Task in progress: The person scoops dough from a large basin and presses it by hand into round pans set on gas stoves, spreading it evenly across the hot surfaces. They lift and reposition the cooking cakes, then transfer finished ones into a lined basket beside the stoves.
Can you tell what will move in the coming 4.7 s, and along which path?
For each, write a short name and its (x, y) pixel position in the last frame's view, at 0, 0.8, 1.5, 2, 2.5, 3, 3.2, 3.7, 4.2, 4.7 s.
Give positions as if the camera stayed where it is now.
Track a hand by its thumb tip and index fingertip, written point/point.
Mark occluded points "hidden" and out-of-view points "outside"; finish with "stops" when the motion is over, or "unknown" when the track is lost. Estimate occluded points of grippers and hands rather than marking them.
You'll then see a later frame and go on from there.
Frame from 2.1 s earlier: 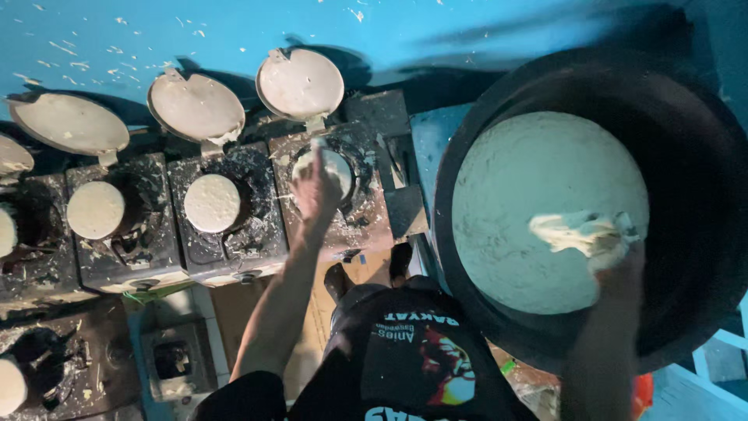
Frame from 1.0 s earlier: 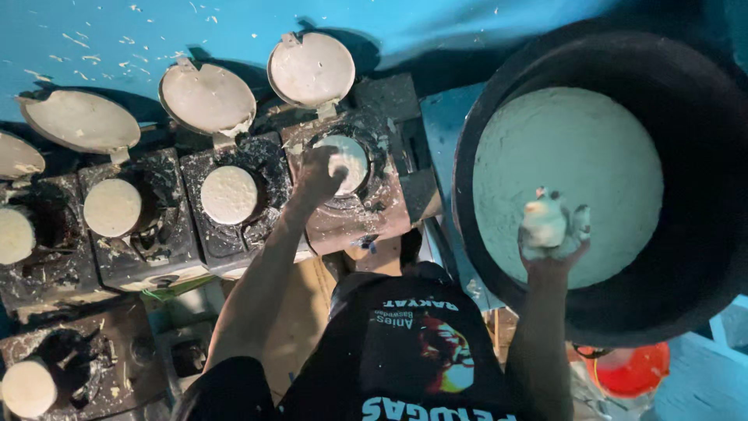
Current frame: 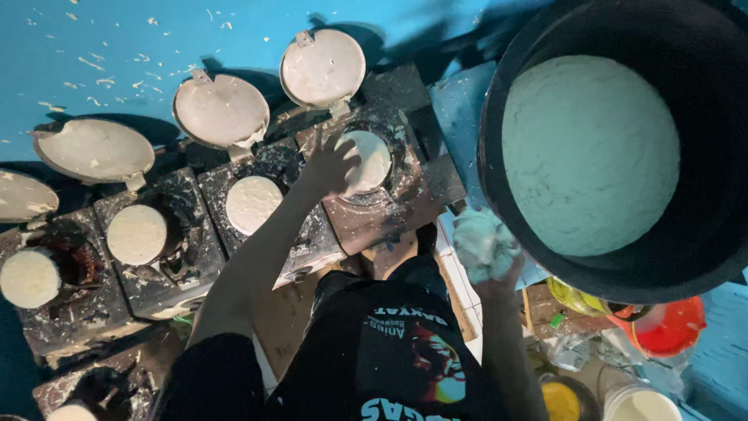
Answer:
lump of white dough: (483, 242) (470, 260) (453, 261) (484, 252) (513, 221) (478, 213) (477, 196) (376, 167) (354, 160) (364, 159)
stack of thin round pancakes: (362, 161) (362, 161) (362, 161) (362, 161) (362, 161) (360, 171) (360, 166) (216, 170) (243, 210) (246, 210)
left hand: (352, 172)/(358, 155) (332, 140)/(331, 139) (376, 171)/(397, 164) (373, 197)/(388, 198) (360, 204)/(381, 194) (389, 187)/(361, 162) (365, 173)/(351, 166) (241, 189)/(227, 177) (278, 232)/(267, 222) (292, 231)/(269, 215)
right hand: (510, 240)/(482, 223) (474, 282)/(466, 251) (479, 258)/(444, 240) (491, 252)/(474, 240) (544, 234)/(504, 203) (505, 205)/(466, 196) (499, 183)/(462, 179) (374, 154)/(367, 149) (339, 172)/(333, 142) (350, 165)/(347, 135)

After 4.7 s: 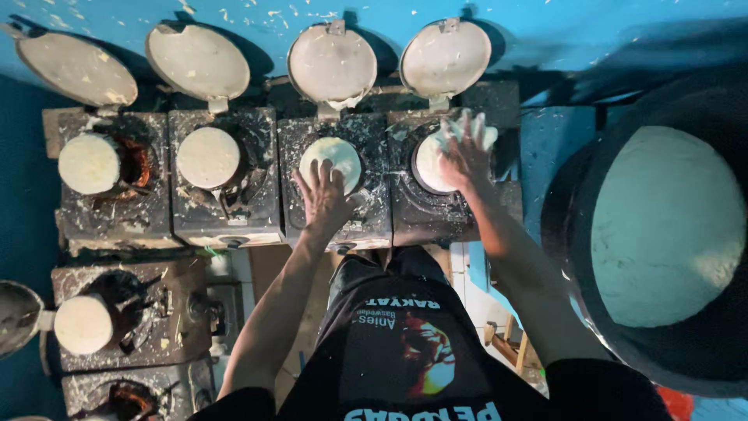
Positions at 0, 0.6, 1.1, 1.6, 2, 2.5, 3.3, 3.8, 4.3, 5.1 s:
lump of white dough: (450, 154) (447, 151) (442, 155) (496, 153) (473, 162) (324, 154) (330, 162) (339, 158) (330, 161) (398, 169)
stack of thin round pancakes: (330, 165) (332, 166) (332, 165) (332, 166) (294, 132) (194, 155) (198, 156) (196, 155) (204, 153) (201, 152)
left hand: (355, 198)/(339, 176) (343, 195)/(337, 171) (341, 195)/(334, 172) (341, 197)/(335, 175) (281, 148)/(279, 129) (216, 175)/(216, 161) (219, 182)/(220, 160) (226, 187)/(221, 173) (232, 167)/(225, 163) (240, 168)/(214, 150)
right hand: (434, 155)/(442, 125) (445, 146)/(445, 140) (448, 139)/(442, 135) (534, 121)/(496, 128) (504, 135)/(477, 135) (311, 167)/(307, 146) (318, 161)/(321, 133) (332, 160)/(341, 138) (315, 163)/(324, 144) (428, 144)/(393, 150)

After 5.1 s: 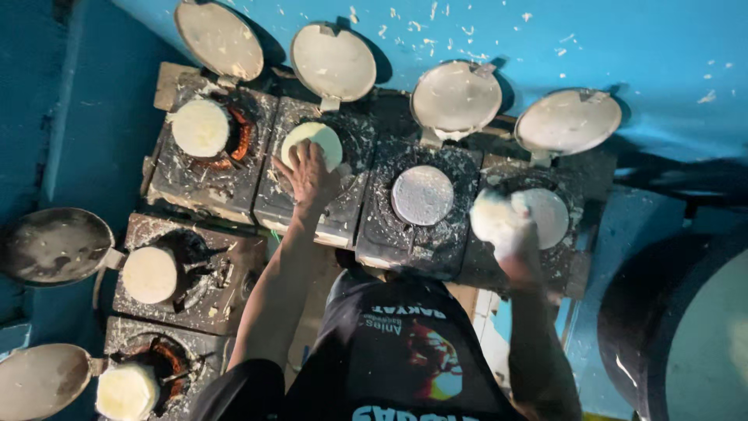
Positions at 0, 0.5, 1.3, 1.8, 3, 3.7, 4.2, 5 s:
lump of white dough: (499, 219) (476, 201) (426, 180) (309, 139) (317, 148) (343, 130) (351, 132) (304, 133)
stack of thin round pancakes: (312, 149) (311, 148) (289, 132) (142, 265) (142, 276) (135, 274) stops
left hand: (334, 169)/(316, 146) (328, 170)/(322, 148) (278, 148)/(276, 126) (152, 263)/(142, 256) (168, 300)/(145, 270) (177, 231)/(164, 210) (216, 152)/(207, 123) (206, 129)/(194, 115)
right hand: (539, 205)/(499, 199) (499, 191)/(466, 188) (442, 167)/(432, 160) (299, 151)/(300, 141) (310, 139)/(312, 132) (350, 109)/(345, 117) (377, 106)/(353, 101) (305, 107)/(288, 118)

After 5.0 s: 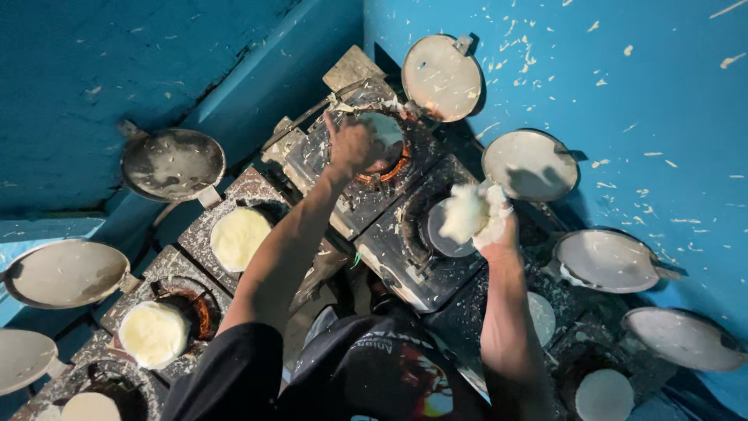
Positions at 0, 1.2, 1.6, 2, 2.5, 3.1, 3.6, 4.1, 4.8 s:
lump of white dough: (473, 213) (374, 131) (370, 131) (375, 129) (365, 127) (410, 112) (327, 199) (315, 232) (346, 226)
stack of thin round pancakes: (242, 239) (245, 233) (244, 233) (245, 234) (244, 234) (244, 230) (177, 249) (128, 338) (141, 333)
left hand: (381, 146)/(376, 125) (257, 276)/(243, 244) (259, 274)/(248, 246) (260, 274)/(250, 247) (257, 274)/(249, 247) (252, 260)/(243, 240) (161, 255)/(159, 249) (121, 345)/(95, 333) (205, 307)/(164, 289)
right hand: (493, 196)/(464, 189) (364, 131)/(377, 109) (358, 161)/(357, 152) (370, 129)/(373, 120) (356, 126)/(357, 119) (425, 76)/(395, 81) (324, 167)/(305, 181) (318, 200)/(302, 216) (361, 201)/(332, 212)

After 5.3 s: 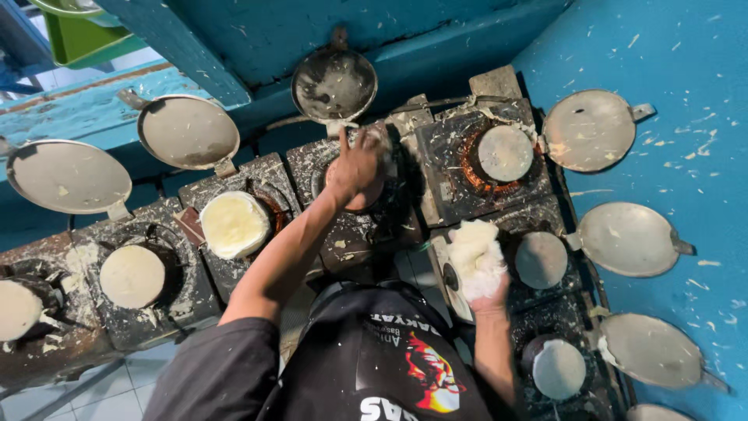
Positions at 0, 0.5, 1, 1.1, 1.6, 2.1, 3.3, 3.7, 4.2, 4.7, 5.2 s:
lump of white dough: (477, 256) (380, 189) (357, 176) (359, 171) (366, 170) (349, 172) (263, 219) (235, 222) stops
stack of thin round pancakes: (234, 225) (234, 225) (238, 220) (239, 219) (235, 220) (235, 220) (103, 216) (116, 273) (131, 269) stops
left hand: (375, 159)/(385, 135) (332, 269)/(326, 242) (241, 249)/(241, 226) (243, 243)/(241, 220) (254, 254)/(247, 230) (255, 261)/(242, 232) (112, 248)/(96, 234) (141, 302)/(128, 286) (137, 295)/(135, 269) (149, 302)/(142, 278) (177, 266)/(141, 262)
right hand: (500, 250)/(473, 236) (382, 192)/(372, 179) (350, 192)/(346, 162) (349, 179)/(353, 149) (349, 162)/(363, 139) (350, 157)/(359, 139) (261, 221)/(254, 215) (219, 244)/(207, 221) (227, 240)/(221, 210) (208, 246)/(212, 222) (233, 207)/(224, 205)

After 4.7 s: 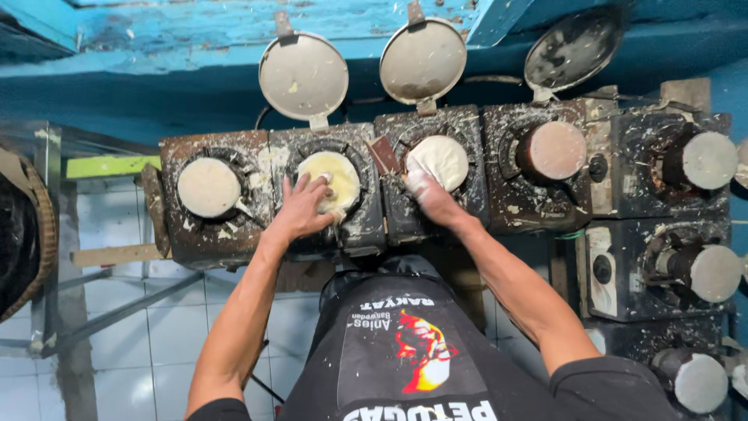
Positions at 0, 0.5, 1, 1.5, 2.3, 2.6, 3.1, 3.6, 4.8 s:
lump of white dough: (437, 163) (435, 160) (505, 117) (490, 141) (413, 219) (342, 193) (327, 182) (324, 181) (342, 143)
stack of thin round pancakes: (327, 182) (325, 181) (323, 178) (322, 178) (266, 168) (184, 156) (206, 181) stops
left hand: (335, 217)/(329, 194) (363, 191)/(335, 178) (353, 196)/(330, 180) (349, 198)/(329, 183) (251, 166)/(256, 162) (200, 184)/(184, 168) (223, 217)/(213, 196) (223, 193)/(214, 185) (225, 203)/(212, 181)
right hand: (408, 178)/(407, 157) (439, 147)/(421, 144) (514, 90)/(484, 99) (508, 122)/(474, 129) (432, 190)/(406, 193) (344, 194)/(337, 183) (312, 207)/(308, 179) (303, 201)/(303, 180) (345, 128)/(338, 120)

